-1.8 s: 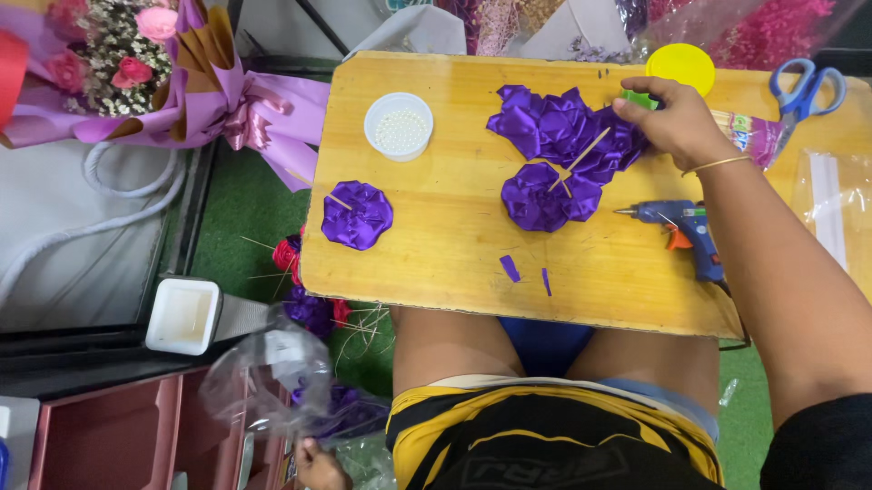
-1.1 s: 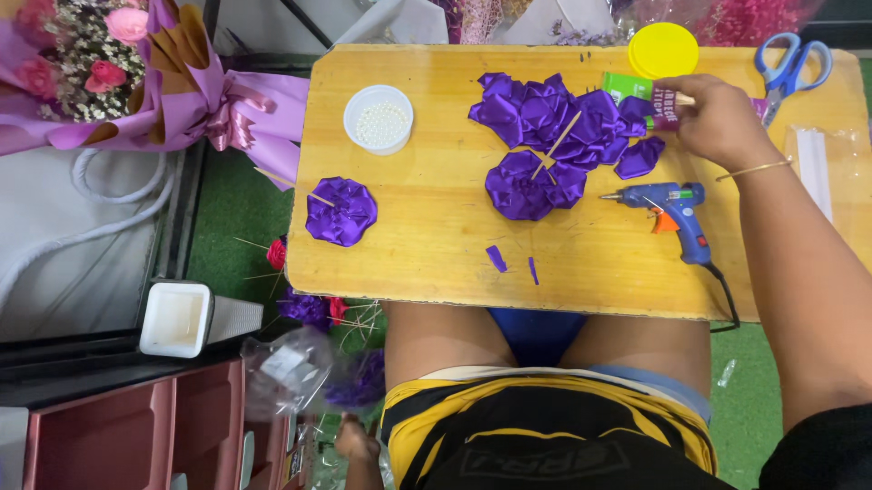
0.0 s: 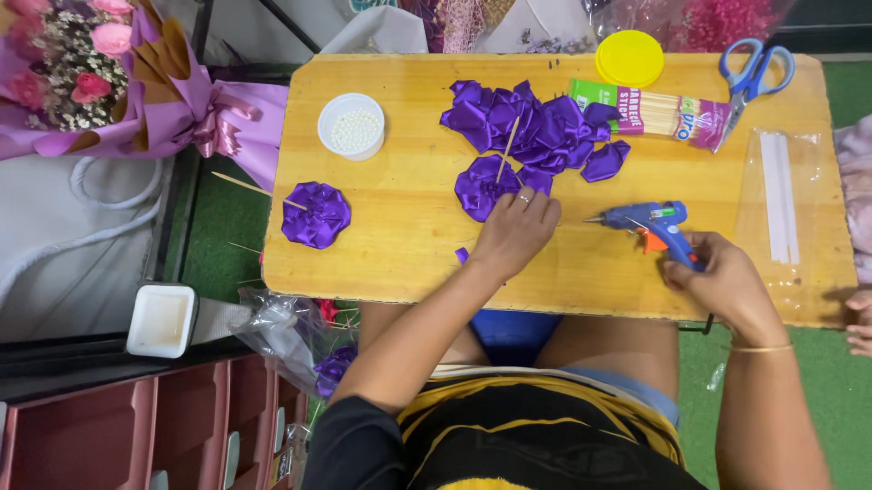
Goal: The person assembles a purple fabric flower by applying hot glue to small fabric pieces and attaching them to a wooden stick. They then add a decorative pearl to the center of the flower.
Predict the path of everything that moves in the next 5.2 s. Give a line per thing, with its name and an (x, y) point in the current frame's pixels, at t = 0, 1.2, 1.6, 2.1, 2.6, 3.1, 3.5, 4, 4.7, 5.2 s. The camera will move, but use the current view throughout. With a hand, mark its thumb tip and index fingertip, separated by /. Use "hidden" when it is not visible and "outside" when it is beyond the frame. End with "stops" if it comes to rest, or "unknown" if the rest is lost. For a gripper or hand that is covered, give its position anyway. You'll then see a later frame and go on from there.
blue hot glue gun: (657, 222) (637, 277) (627, 280) (636, 263) (640, 248) (671, 201) (671, 210) stops
purple satin rose on a stick: (485, 186) (485, 186) (485, 186) (485, 186) (485, 186) (485, 186) (485, 186) (520, 226) (561, 295) (533, 290)
purple satin petal: (535, 181) (514, 268) (515, 272) (519, 280) (521, 287) (465, 295) (459, 307) (399, 276) (453, 207) (349, 202)
left hand: (537, 209)/(545, 208) (506, 291)/(513, 258) (508, 294)/(515, 261) (511, 305)/(521, 272) (510, 309)/(524, 279) (467, 306)/(451, 265) (462, 317)/(460, 288) (412, 305)/(398, 271) (503, 291)/(463, 194) (408, 251)/(355, 197)
right hand: (668, 270)/(669, 248) (627, 295)/(649, 269) (634, 298)/(637, 266) (649, 282)/(656, 267) (647, 273)/(665, 258) (661, 230)/(691, 225) (525, 209)/(519, 202) (543, 222)/(535, 221) (552, 288)/(552, 266) (523, 297)/(516, 252)

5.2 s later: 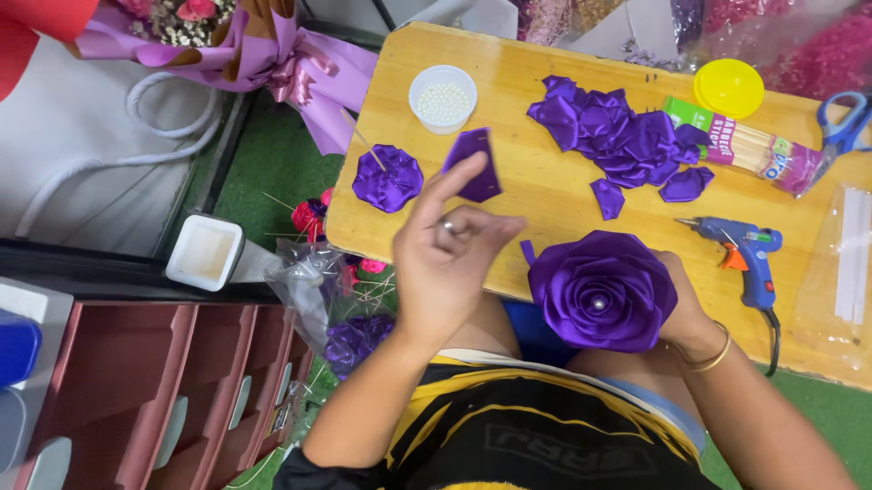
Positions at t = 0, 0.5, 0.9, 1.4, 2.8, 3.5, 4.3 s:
purple satin rose on a stick: (601, 293) (600, 254) (566, 240) (563, 263) (529, 278) stops
purple satin petal: (473, 165) (87, 348) (319, 273) (443, 263) (467, 275) (469, 280) hidden
left hand: (518, 225)/(476, 162) (134, 348)/(99, 334) (308, 311)/(328, 281) (441, 281)/(433, 238) (477, 309)/(466, 236) (455, 289)/(469, 241) (481, 285)/(486, 243)
right hand: (592, 297)/(589, 252) (581, 226)/(545, 246) (536, 224)/(508, 246) (523, 239)/(500, 256) (505, 266)/(493, 274) (508, 267)/(500, 273) (518, 278)/(512, 279)

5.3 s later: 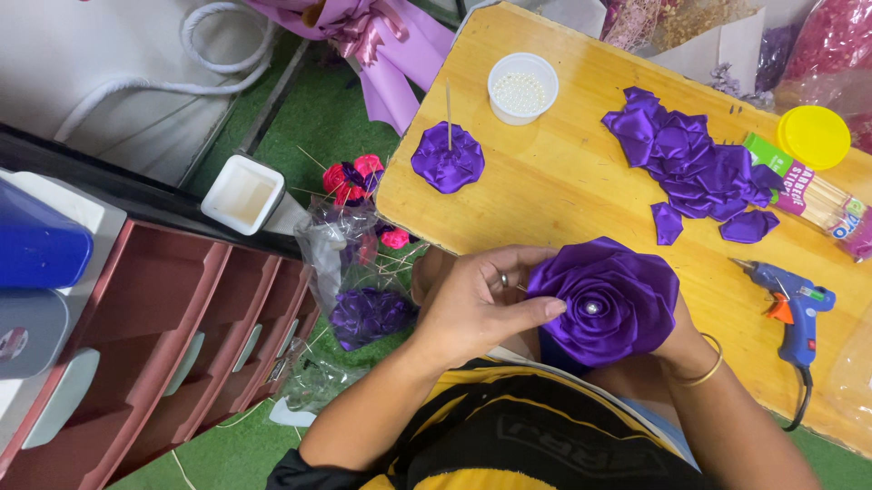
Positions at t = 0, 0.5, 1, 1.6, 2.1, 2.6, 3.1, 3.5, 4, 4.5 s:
purple satin rose on a stick: (601, 301) (587, 303) (568, 303) (586, 297) (597, 237) stops
purple satin petal: (666, 223) (666, 223) (666, 223) (666, 223) (666, 223) (666, 223) (665, 214) (640, 254) (596, 325) (544, 272)
left hand: (565, 308)/(565, 255) (550, 299)/(549, 257) (538, 302)/(537, 264) (543, 306)/(538, 252) (486, 304)/(488, 284) (464, 293)/(478, 281) (515, 314)/(522, 290) (525, 321)/(533, 300) (577, 324)/(580, 298) (529, 285)/(531, 261)
right hand: (589, 297)/(583, 293) (582, 297)/(581, 292) (564, 290)/(567, 286) (601, 298)/(605, 292) (633, 239)/(631, 249) (711, 166)/(707, 164) (657, 229)/(661, 217) (659, 237)/(667, 220) (672, 321)/(681, 322) (785, 330)/(800, 336)

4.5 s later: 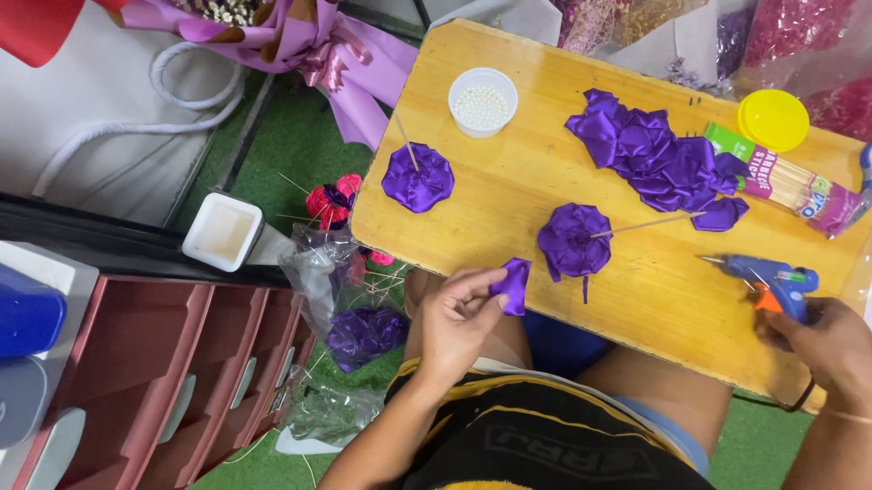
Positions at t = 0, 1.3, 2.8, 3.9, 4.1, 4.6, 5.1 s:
blue hot glue gun: (777, 282) (669, 299) (753, 283) stops
purple satin rose on a stick: (574, 240) (574, 240) (573, 242) (618, 296) (618, 299) (598, 306) (587, 311)
purple satin petal: (512, 286) (546, 306) (486, 304) (519, 279) (529, 283) (519, 298) hidden
left hand: (506, 296)/(505, 272) (540, 317)/(545, 288) (484, 312)/(482, 281) (510, 297)/(516, 248) (520, 300)/(533, 249) (532, 316)/(545, 255) (512, 301)/(519, 241)
right hand: (769, 311)/(785, 315) (679, 319)/(693, 293) (603, 244)/(604, 240) (560, 260)/(562, 268) (556, 266)/(558, 274) (547, 267)/(548, 273) (542, 264)/(542, 270)

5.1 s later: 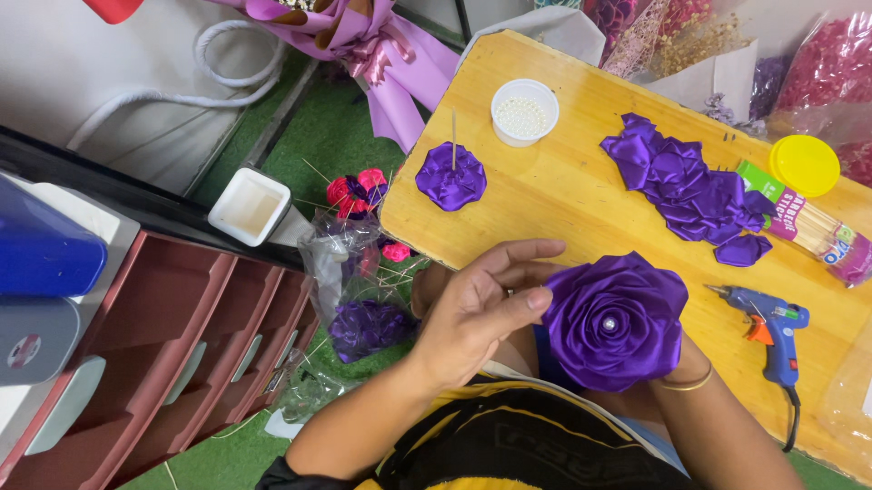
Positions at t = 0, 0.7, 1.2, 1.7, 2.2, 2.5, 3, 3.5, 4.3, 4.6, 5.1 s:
purple satin rose on a stick: (614, 321) (591, 317) (588, 316) (596, 311) (602, 308) (599, 308) (598, 309) (596, 307) (561, 249) stops
left hand: (547, 300)/(557, 245) (563, 306)/(554, 243) (561, 312)/(549, 238) (568, 301)/(556, 234) (545, 286)/(539, 232) (536, 282)/(532, 232) (555, 285)/(547, 230) (557, 316)/(553, 279) (535, 265)/(536, 237) (553, 256)/(545, 204) (561, 268)/(555, 209)
right hand: (568, 274)/(568, 279) (565, 275)/(562, 279) (569, 276)/(565, 279) (577, 278)/(573, 279) (582, 278)/(576, 279) (581, 279)/(573, 278) (584, 277)/(574, 276) (591, 278)/(580, 276) (591, 272)/(572, 262) (608, 262)/(622, 217) (569, 265)/(584, 223)

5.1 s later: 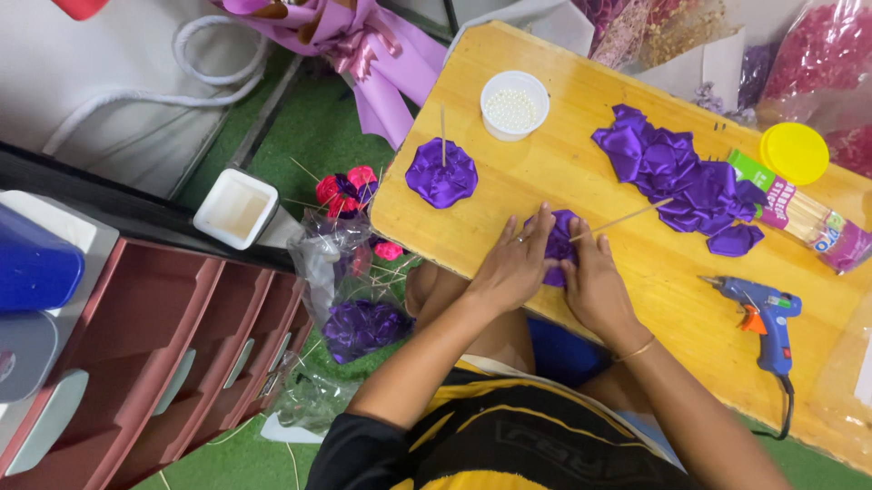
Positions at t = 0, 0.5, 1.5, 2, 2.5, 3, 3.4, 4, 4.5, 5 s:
blue hot glue gun: (766, 305) (766, 305) (686, 278) (667, 275) (673, 268) (650, 272) (659, 261) (637, 264) (634, 257) (635, 267)
purple satin rose on a stick: (559, 245) (560, 249) (580, 272) (585, 273) (582, 267) (582, 261) (574, 261) (565, 260) stops
left hand: (554, 264)/(547, 205) (549, 257)/(541, 208) (610, 219)/(613, 209) (610, 222)/(612, 212) (599, 222)/(604, 210) (596, 220)/(603, 207) (583, 217)/(592, 206) (575, 215)/(585, 201) stops
right hand: (562, 261)/(577, 218) (606, 264)/(624, 223) (655, 299)/(689, 316) (661, 303)/(686, 301) (653, 293)/(688, 311) (656, 303)/(674, 294) (640, 290)/(675, 303) (643, 300)/(662, 285) (631, 290)/(655, 269) (636, 301)/(660, 298)

